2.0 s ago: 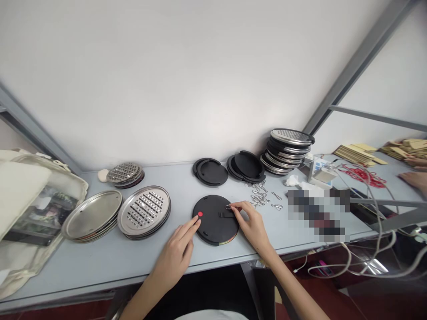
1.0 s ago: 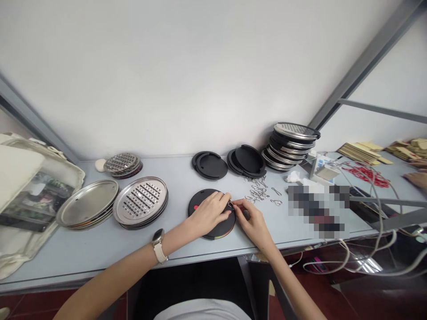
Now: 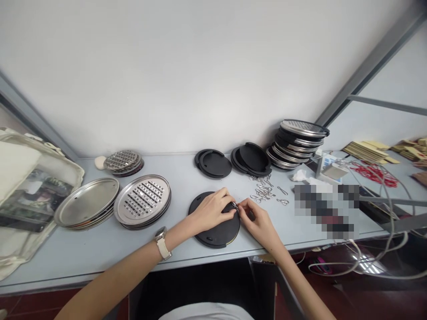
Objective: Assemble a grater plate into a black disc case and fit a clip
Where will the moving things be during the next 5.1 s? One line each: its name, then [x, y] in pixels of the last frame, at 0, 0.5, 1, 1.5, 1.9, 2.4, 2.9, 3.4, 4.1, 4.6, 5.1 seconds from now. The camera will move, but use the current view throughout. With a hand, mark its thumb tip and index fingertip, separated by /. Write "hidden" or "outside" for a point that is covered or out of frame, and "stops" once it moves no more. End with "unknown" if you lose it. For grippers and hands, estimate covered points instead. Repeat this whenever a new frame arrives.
right hand: [240, 208]/[239, 212] [239, 209]/[241, 215] [238, 210]/[242, 218] [238, 212]/[243, 221] [238, 209]/[241, 219] [237, 211]/[242, 221] [238, 212]/[241, 222] [237, 212]/[241, 222] [237, 211]/[240, 221] [237, 210]/[243, 221] [238, 209]/[245, 220]

